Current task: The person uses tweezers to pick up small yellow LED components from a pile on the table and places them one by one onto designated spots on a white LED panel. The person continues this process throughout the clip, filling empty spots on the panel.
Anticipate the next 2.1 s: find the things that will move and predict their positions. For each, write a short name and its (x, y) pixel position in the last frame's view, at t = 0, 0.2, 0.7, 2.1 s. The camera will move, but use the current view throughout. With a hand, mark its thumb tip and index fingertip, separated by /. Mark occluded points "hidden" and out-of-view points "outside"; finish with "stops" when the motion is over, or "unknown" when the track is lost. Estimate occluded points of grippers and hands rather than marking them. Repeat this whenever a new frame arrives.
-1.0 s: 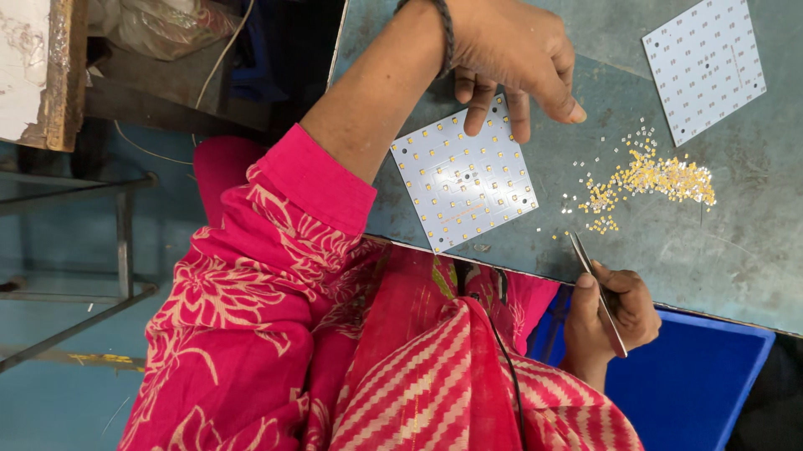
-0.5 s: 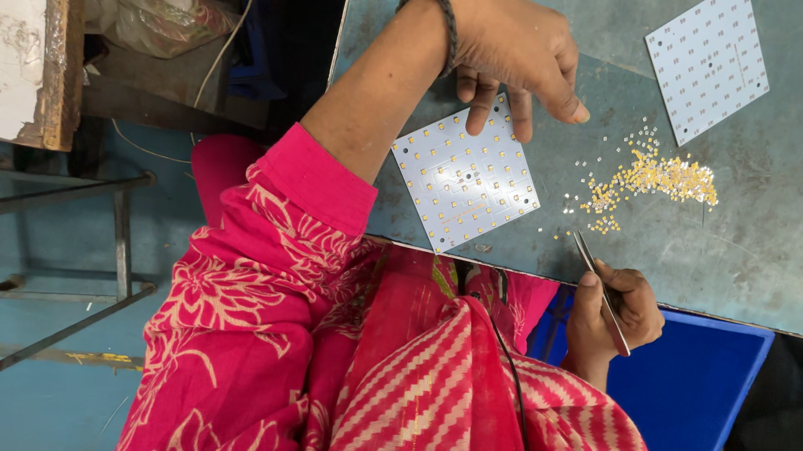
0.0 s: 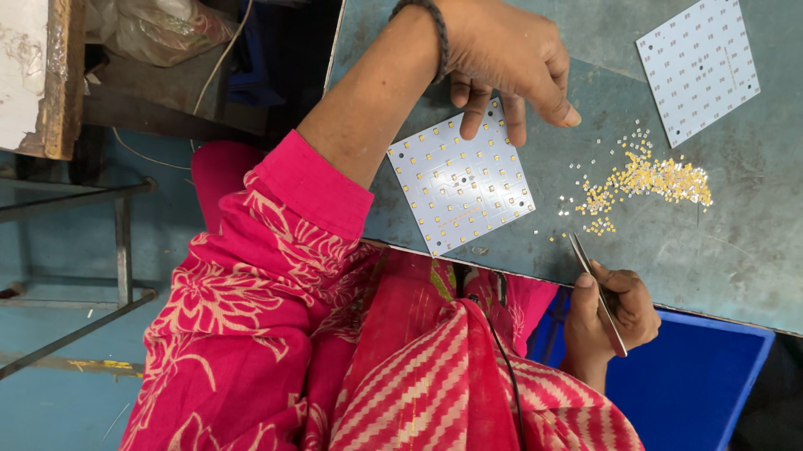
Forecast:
metal tweezers: (598, 294) (600, 297) (596, 304) (468, 305)
right hand: (587, 267)/(598, 276) (589, 267)/(598, 281) (583, 274)/(594, 282) (451, 283)/(468, 285)

